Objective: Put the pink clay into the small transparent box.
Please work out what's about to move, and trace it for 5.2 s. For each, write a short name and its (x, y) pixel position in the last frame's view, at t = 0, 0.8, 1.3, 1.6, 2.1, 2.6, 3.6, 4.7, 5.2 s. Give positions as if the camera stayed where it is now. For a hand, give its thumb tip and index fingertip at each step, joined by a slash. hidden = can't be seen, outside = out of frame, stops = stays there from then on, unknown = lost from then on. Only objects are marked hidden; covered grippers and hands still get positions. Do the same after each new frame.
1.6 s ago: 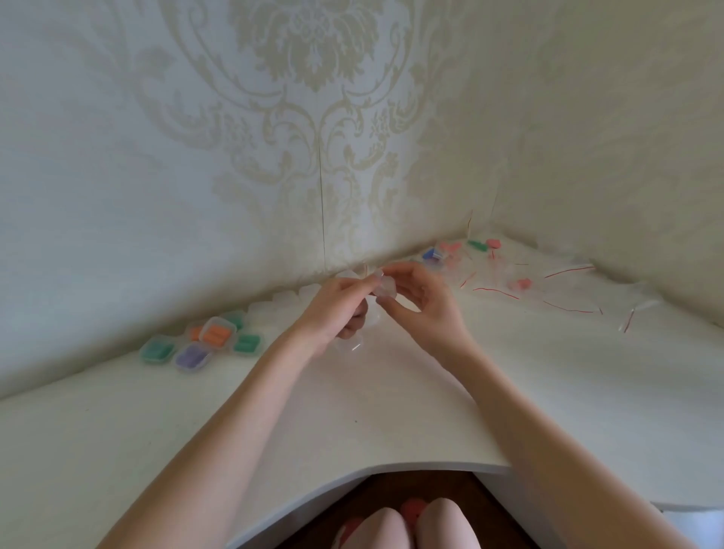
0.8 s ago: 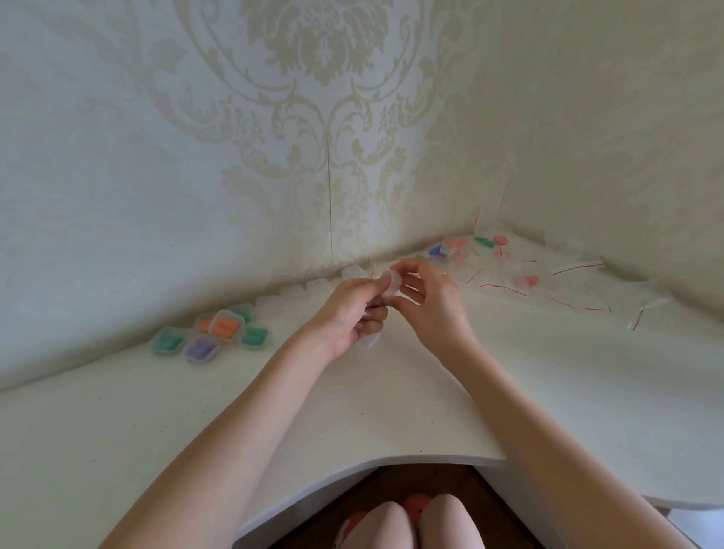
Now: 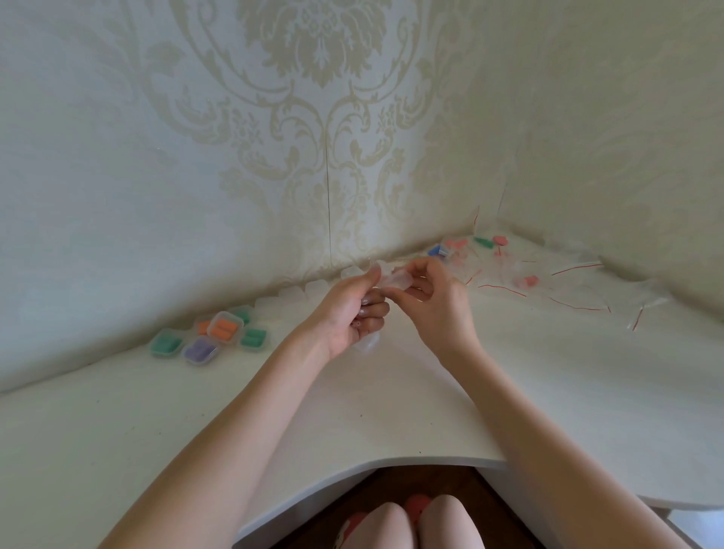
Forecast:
small transparent hinged box: (391, 278) (393, 272) (394, 286) (353, 264) (364, 269) (382, 277) (367, 266) (382, 273) (390, 287)
pink clay pieces: hidden hidden hidden (349, 296) (360, 296) (380, 295) (369, 278) (379, 284) (389, 293)
left hand: (381, 266)/(379, 288) (377, 292)/(379, 278) (401, 277)/(390, 306) (347, 248)/(360, 273) (356, 256)/(368, 276) (381, 276)/(373, 296) (375, 261)/(374, 273) (383, 276)/(396, 276) (391, 280)/(406, 294)
right hand: (382, 289)/(401, 274) (414, 269)/(403, 249) (412, 268)/(406, 264) (366, 305)/(369, 291) (371, 304)/(374, 300) (384, 287)/(388, 289) (372, 291)/(372, 279) (392, 294)/(382, 288) (405, 272)/(389, 254)

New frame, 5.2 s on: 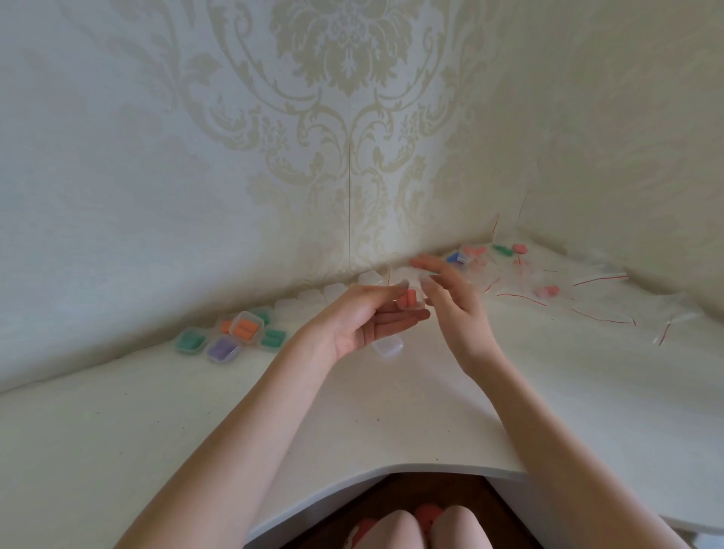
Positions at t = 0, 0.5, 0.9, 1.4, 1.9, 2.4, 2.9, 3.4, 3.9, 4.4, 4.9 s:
small transparent hinged box: (409, 293) (401, 287) (391, 286) (258, 323) (260, 327) (252, 358) stops
pink clay pieces: (408, 299) (401, 289) (390, 288) (258, 328) (260, 331) (252, 359) stops
pink clay pieces: hidden hidden hidden hidden (430, 286) (430, 286) (430, 286) (430, 286) (441, 254) (406, 311) (412, 267)
clear zip bag with red seal: hidden hidden hidden hidden (411, 281) (411, 281) (411, 281) (411, 281) (425, 237) (418, 286) (435, 264)
left hand: (410, 286)/(424, 300) (407, 291)/(420, 287) (393, 281)/(385, 277) (249, 316)/(253, 302) (250, 322)/(264, 304) (356, 289)/(380, 290) (447, 329)/(445, 322) (432, 315)/(431, 311) (434, 274)/(422, 284) (415, 294)/(418, 295) (410, 271)/(402, 271)
right hand: (425, 278)/(409, 260) (410, 289)/(410, 277) (411, 285)/(414, 272) (418, 293)/(423, 274) (430, 293)/(429, 281) (527, 301)/(522, 272) (584, 290)/(572, 283) (464, 286)/(448, 254) (448, 257)/(449, 259) (441, 274)/(434, 268) (454, 272)/(455, 279)

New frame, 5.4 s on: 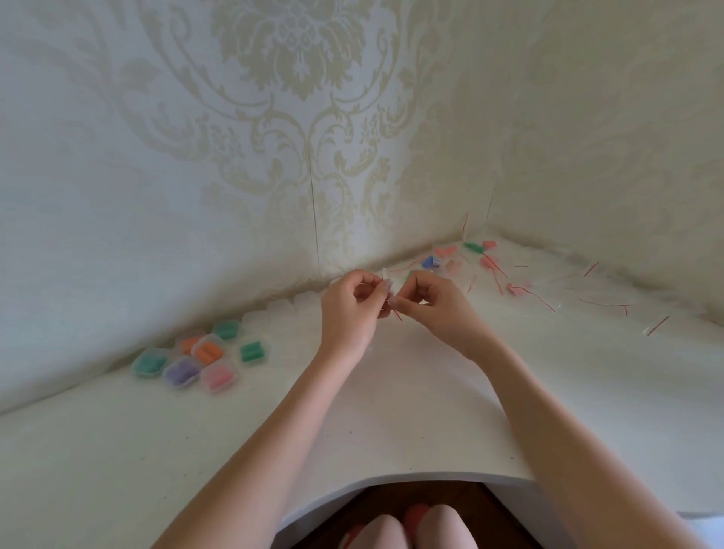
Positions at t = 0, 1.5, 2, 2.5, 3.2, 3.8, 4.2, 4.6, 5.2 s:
pink clay pieces: hidden hidden hidden hidden hidden (379, 277) (378, 282) (384, 289) (381, 294)
clear zip bag with red seal: (390, 298) (391, 311) (397, 317) (396, 305) (387, 295) (403, 285) (397, 287) (399, 291) (389, 297)
left hand: (383, 282)/(383, 291) (380, 286)/(376, 300) (388, 283)/(385, 296) (385, 288)/(379, 314) (369, 294)/(359, 302) (404, 308)/(366, 250) (379, 281)/(368, 273) (380, 284)/(377, 282) (370, 288)/(367, 287)
right hand: (390, 300)/(404, 307) (396, 280)/(398, 304) (390, 275)/(395, 306) (396, 281)/(398, 304) (405, 299)/(384, 289) (422, 302)/(392, 277) (410, 304)/(381, 275) (391, 290)/(383, 276) (383, 300)/(371, 281)

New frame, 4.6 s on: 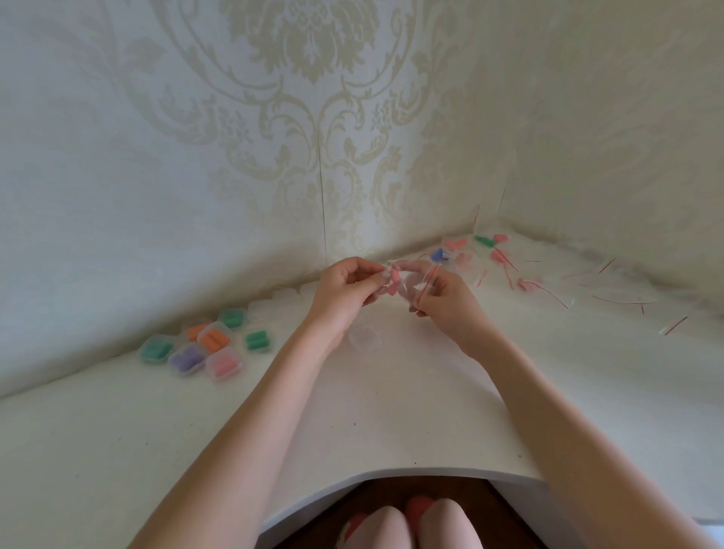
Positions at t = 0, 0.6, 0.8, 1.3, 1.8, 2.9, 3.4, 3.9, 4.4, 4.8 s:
small transparent hinged box: (364, 336) (364, 336) (364, 336) (364, 336) (364, 336) (364, 336) (366, 341) (388, 292) (395, 291) (395, 290)
pink clay pieces: (391, 281) (389, 286) (393, 286) (403, 276) (397, 280) (482, 245) (547, 262) (505, 274) (459, 288) (419, 301)
clear zip bag with red seal: (407, 283) (397, 289) (397, 287) (404, 276) (390, 278) (370, 280) hidden hidden hidden hidden
left hand: (388, 276)/(385, 274) (377, 279)/(374, 278) (373, 276)/(369, 274) (380, 262)/(382, 275) (360, 263)/(369, 271) (364, 264)/(353, 262) (369, 363)/(384, 329) (399, 310)/(400, 249) (394, 311)/(404, 275) (393, 299)/(404, 280)
right hand: (399, 282)/(391, 268) (390, 292)/(379, 272) (387, 286)/(387, 282) (397, 279)/(400, 279) (388, 282)/(392, 281) (480, 248)/(479, 243) (554, 261)/(551, 262) (440, 286)/(424, 291) (407, 269)/(401, 296) (403, 276)/(400, 293)

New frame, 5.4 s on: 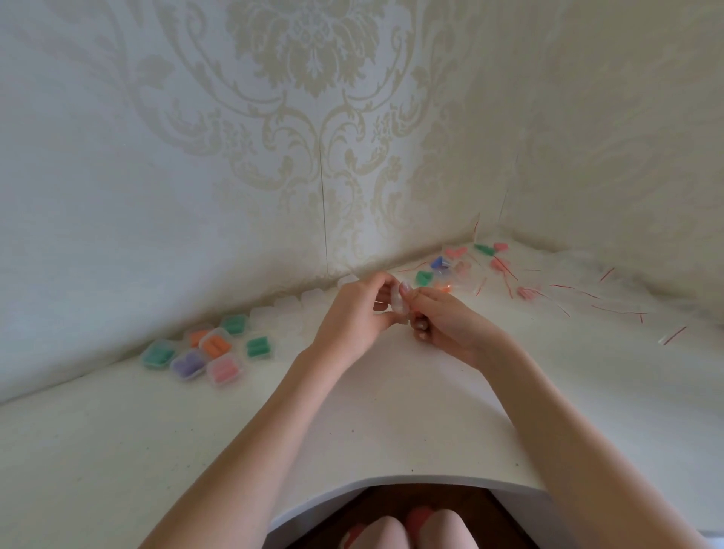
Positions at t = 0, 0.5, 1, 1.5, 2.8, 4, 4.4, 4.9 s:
small transparent hinged box: (399, 300) (383, 288) (386, 293) (395, 290) (400, 293) (400, 293) (396, 300) (379, 297)
pink clay pieces: (422, 300) (426, 293) (427, 288) (428, 283) (416, 280) (401, 302) (396, 301) (379, 299)
left hand: (405, 313)/(401, 290) (390, 288)/(397, 293) (389, 292)/(397, 296) (398, 305)/(412, 300) (399, 291)/(411, 304) (400, 294)/(411, 305) (400, 296)/(410, 304) (380, 291)/(371, 294)
right hand: (397, 283)/(408, 307) (400, 289)/(393, 278) (399, 291)/(389, 286) (432, 281)/(411, 267) (408, 283)/(398, 264) (422, 265)/(415, 246) (402, 288)/(401, 264) (420, 273)/(413, 268)

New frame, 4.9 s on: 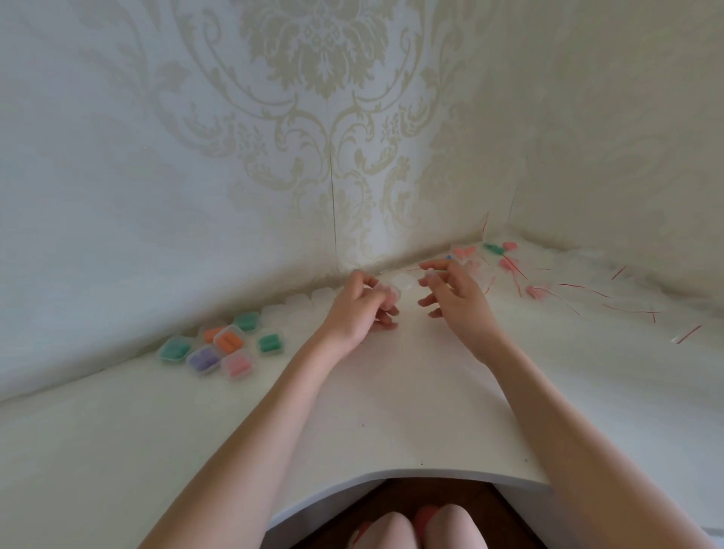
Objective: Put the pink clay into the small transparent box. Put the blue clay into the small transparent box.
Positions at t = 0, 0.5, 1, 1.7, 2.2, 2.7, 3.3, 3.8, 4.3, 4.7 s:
small transparent hinged box: (388, 294) (249, 327) (262, 327) (255, 327) stops
pink clay pieces: (388, 297) (250, 329) stops
clear zip bag with blue clay: (450, 257) (450, 257) (450, 257) (450, 257) (450, 257) (450, 257) (448, 276) (428, 274) (412, 274) (436, 276)
left hand: (389, 289)/(381, 291) (256, 317)/(247, 313) (262, 316)/(270, 296) (433, 299)/(444, 293) (442, 309)/(453, 305) (440, 310)/(452, 305) (443, 277)/(428, 271) (415, 270)/(410, 269) (403, 267)/(397, 264) (447, 276)/(440, 271)
right hand: (429, 271)/(422, 267) (431, 279)/(422, 280) (449, 282)/(441, 278) (539, 307)/(540, 291) (547, 277)/(540, 269) (484, 287)/(474, 277) (473, 265)/(474, 247) (486, 266)/(490, 258) (443, 274)/(438, 279) (442, 264)/(450, 277)

